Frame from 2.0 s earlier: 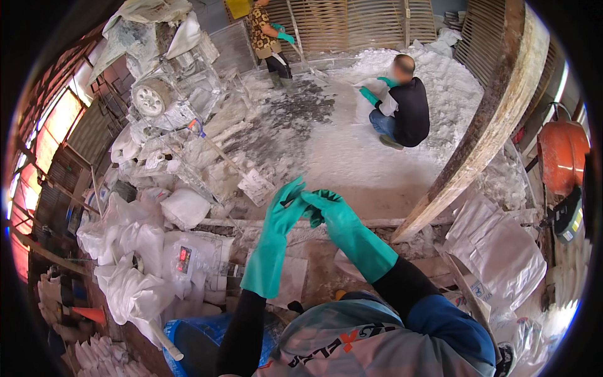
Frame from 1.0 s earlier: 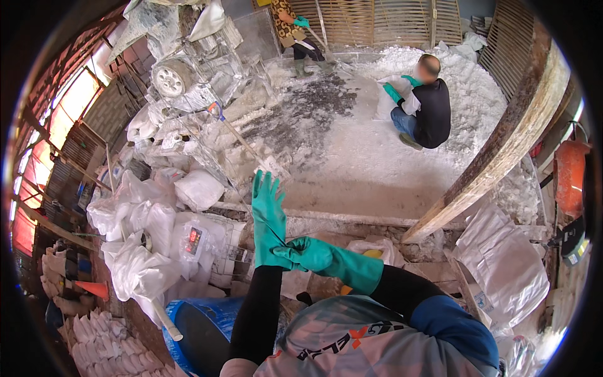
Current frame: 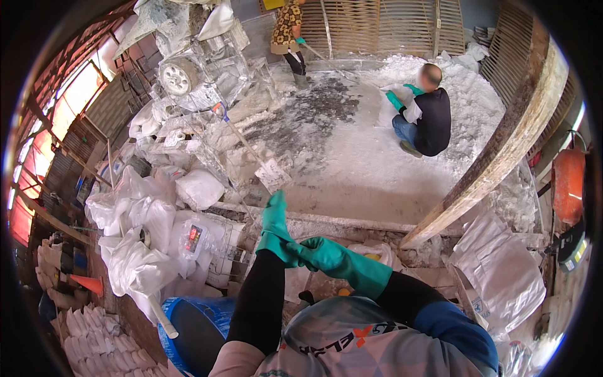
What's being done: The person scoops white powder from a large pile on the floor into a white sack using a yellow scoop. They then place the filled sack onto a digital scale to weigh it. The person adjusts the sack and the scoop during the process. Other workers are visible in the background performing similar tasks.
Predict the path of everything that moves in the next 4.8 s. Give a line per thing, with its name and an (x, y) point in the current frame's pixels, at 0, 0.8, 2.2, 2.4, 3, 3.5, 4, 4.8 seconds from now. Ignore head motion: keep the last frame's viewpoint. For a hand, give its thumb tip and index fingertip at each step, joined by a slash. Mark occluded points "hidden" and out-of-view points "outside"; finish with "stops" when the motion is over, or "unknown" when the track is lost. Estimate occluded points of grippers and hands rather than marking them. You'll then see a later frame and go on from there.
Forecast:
left hand: (280, 195)/(281, 191) (292, 232)/(307, 226) (224, 263)/(236, 269) (221, 269)/(234, 270) (238, 246)/(255, 248) (242, 235)/(260, 239) (239, 234)/(257, 237) (246, 239)/(264, 243)
right hand: (292, 246)/(295, 262) (284, 251)/(295, 266) (423, 165)/(423, 163) (479, 124)/(494, 105) unknown

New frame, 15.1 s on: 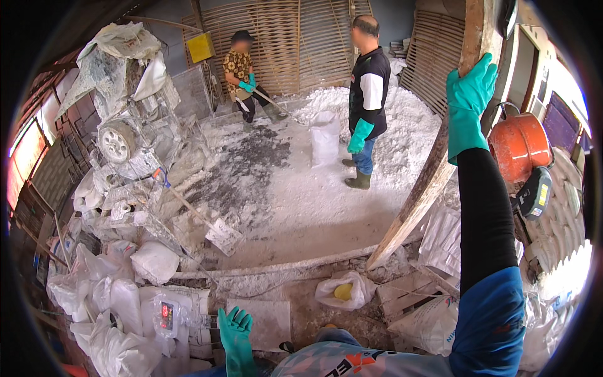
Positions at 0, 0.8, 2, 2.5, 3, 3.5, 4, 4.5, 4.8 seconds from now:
left hand: (219, 312)/(236, 311) (218, 312)/(236, 312) (217, 317)/(233, 314) (207, 331)/(223, 325) (209, 335)/(225, 328) (214, 339)/(231, 334) (225, 340)/(243, 334) (225, 343)/(243, 339) (222, 351)/(239, 345)

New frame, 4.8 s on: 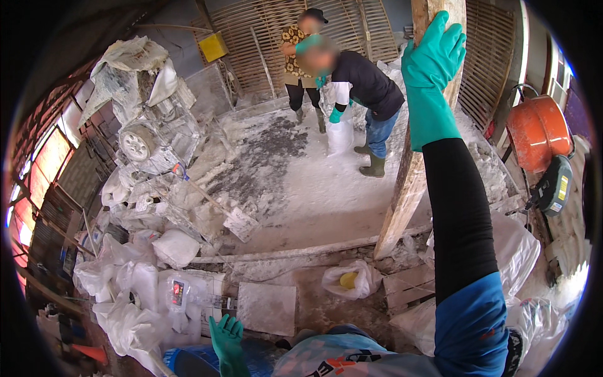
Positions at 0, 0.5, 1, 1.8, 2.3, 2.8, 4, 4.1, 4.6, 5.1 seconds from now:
left hand: (209, 320)/(226, 317) (211, 323)/(229, 321) (213, 321)/(230, 318) (207, 355)/(223, 350) (205, 365)/(220, 357) (210, 370)/(225, 364) (231, 330)/(242, 326) (225, 327)/(235, 321) (217, 352)/(232, 347) (218, 344)/(233, 340)
right hand: (410, 37)/(443, 13) (413, 35)/(445, 12) (412, 34)/(446, 13) (304, 269)/(303, 265) (223, 297)/(207, 273) (243, 268)/(233, 242) (271, 307)/(267, 300) (276, 302)/(275, 297) (350, 288)/(351, 290) (315, 225)/(310, 202)

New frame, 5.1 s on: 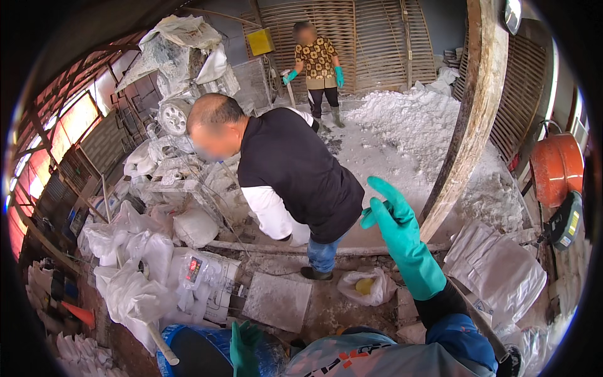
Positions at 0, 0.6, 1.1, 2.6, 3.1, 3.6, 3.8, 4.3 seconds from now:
left hand: (234, 326)/(249, 324) (235, 342)/(248, 338) (239, 356)/(253, 353) (229, 324)/(241, 325) (259, 299)/(259, 305) (234, 320)/(229, 322) (223, 324)/(228, 328) (288, 320)/(291, 325)
right hand: (373, 206)/(371, 185) (331, 302)/(324, 297) (349, 299)/(350, 298) (374, 305)/(376, 307) (375, 333)/(383, 330) (371, 314)/(372, 317) (362, 293)/(365, 297) (357, 287)/(364, 278)

